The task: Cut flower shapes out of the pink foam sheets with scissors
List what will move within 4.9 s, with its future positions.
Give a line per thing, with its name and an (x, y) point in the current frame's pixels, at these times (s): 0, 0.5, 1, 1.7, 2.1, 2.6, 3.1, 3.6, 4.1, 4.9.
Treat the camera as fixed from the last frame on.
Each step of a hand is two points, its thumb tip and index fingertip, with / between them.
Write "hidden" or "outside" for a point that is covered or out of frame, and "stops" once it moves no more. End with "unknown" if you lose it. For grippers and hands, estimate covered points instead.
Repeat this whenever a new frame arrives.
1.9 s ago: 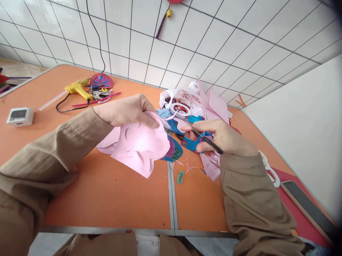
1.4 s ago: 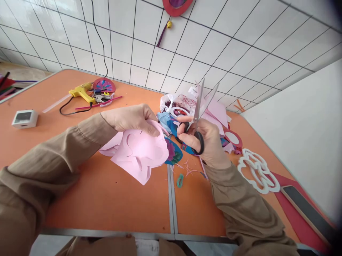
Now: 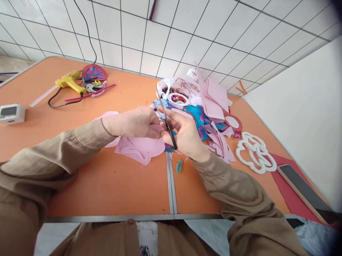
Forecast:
pink foam sheet with flower outline: (140, 146) (153, 110) (159, 100) (167, 96) (156, 110) (142, 142) (142, 155) (142, 148) (132, 140) (136, 147)
black-handled scissors: (167, 122) (199, 97) (204, 96) (209, 94) (192, 101) (169, 123) (170, 121) (208, 134) (196, 133) (202, 100)
left hand: (158, 135)/(146, 131) (146, 70)/(153, 110) (175, 145)/(178, 127) (146, 82)/(169, 86) (161, 93)/(157, 84) (160, 128)/(158, 132) (160, 132)/(152, 131) (162, 122)/(160, 124) (153, 109)/(149, 112) (157, 121)/(153, 122)
right hand: (161, 135)/(154, 109) (183, 111)/(182, 90) (187, 103)/(187, 92) (192, 104)/(192, 91) (179, 112)/(179, 92) (165, 132)/(158, 104) (162, 134)/(154, 113) (200, 156)/(180, 130) (199, 159)/(177, 134) (177, 117)/(176, 98)

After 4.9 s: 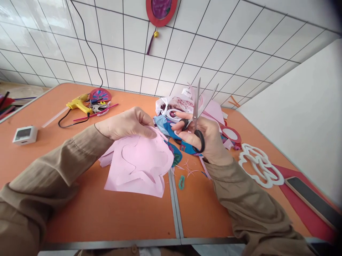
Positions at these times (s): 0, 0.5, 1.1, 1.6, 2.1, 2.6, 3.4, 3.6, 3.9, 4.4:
pink foam sheet with flower outline: (139, 164) (142, 174) (144, 187) (140, 172) (144, 165) (134, 158) (133, 170) (144, 159) (142, 160) (121, 178)
black-handled scissors: (196, 119) (175, 133) (170, 145) (186, 142) (191, 143) (189, 138) (183, 130) (183, 122) (193, 119) (183, 141)
left hand: (158, 139)/(154, 140) (163, 151)/(155, 153) (166, 168)/(163, 166) (162, 147)/(158, 150) (162, 140)/(162, 141) (153, 135)/(153, 134) (157, 152)/(154, 149) (161, 139)/(159, 139) (159, 138)/(158, 138) (150, 164)/(150, 158)
right hand: (176, 134)/(173, 117) (165, 148)/(157, 134) (167, 159)/(150, 133) (190, 147)/(174, 140) (190, 157)/(169, 143) (174, 147)/(169, 129) (172, 137)/(173, 124) (176, 130)/(178, 125) (183, 135)/(184, 121) (174, 135)/(174, 131)

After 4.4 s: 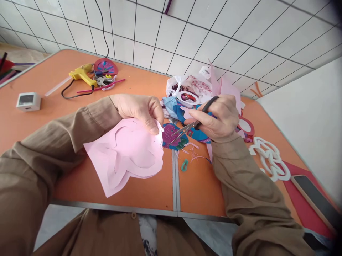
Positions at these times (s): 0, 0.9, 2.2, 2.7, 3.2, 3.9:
pink foam sheet with flower outline: (126, 151) (125, 166) (137, 150) (137, 150) (141, 140) (171, 92)
black-handled scissors: (193, 124) (174, 147) (183, 111) (168, 123) (173, 119) (209, 98)
left hand: (158, 141)/(157, 136) (156, 156)/(159, 144) (163, 136)/(156, 136) (161, 136)/(159, 136) (169, 130)/(155, 128) (189, 127)/(191, 109)
right hand: (184, 117)/(184, 112) (165, 134)/(164, 136) (169, 127)/(168, 106) (160, 138)/(159, 108) (167, 133)/(161, 107) (192, 101)/(195, 94)

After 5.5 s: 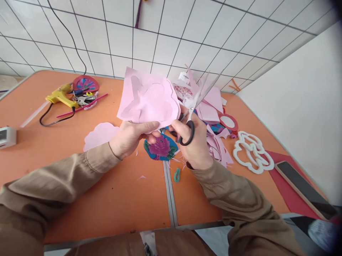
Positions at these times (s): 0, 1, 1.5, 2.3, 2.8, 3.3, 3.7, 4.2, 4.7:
pink foam sheet with flower outline: (149, 100) (149, 91) (151, 105) (153, 114) (153, 112) stops
black-handled scissors: hidden (192, 142) (180, 145) (176, 146) (177, 142) stops
left hand: (163, 124)/(157, 127) (156, 122)/(155, 110) (154, 126)/(159, 112) (156, 130)/(160, 116) (156, 129)/(161, 118) (155, 127)/(161, 119) (155, 128)/(160, 122) (155, 128)/(159, 123) (155, 127)/(160, 118)

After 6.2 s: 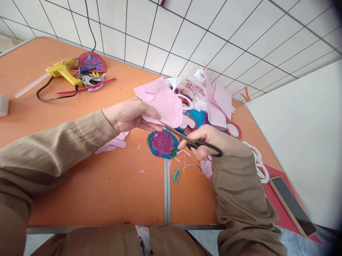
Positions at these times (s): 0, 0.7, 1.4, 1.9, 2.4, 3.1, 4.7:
pink foam sheet with flower outline: (160, 102) (160, 101) (159, 102) (159, 101) (159, 100) (160, 101) (155, 73)
left hand: (163, 118)/(168, 111) (162, 117)/(166, 112) (162, 117)/(167, 110) (162, 117)/(166, 112) (162, 117)/(166, 111) (160, 120)/(164, 113) (164, 94)/(161, 68)

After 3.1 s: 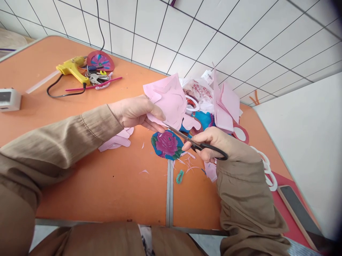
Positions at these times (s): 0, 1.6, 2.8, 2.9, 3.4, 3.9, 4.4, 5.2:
pink foam sheet with flower outline: (167, 100) (164, 72) (172, 78) (174, 79) (174, 86) (174, 88) (156, 53) (151, 54)
black-handled scissors: (192, 142) hidden (222, 87) (222, 87) (225, 87) (223, 88) (199, 98) (165, 111)
left hand: (167, 120)/(171, 113) (172, 94)/(170, 67) (183, 110)/(182, 85) (184, 109)/(183, 87) (183, 112)/(179, 107) (184, 114)/(172, 118) (175, 87)/(166, 86) (169, 86)/(161, 96)

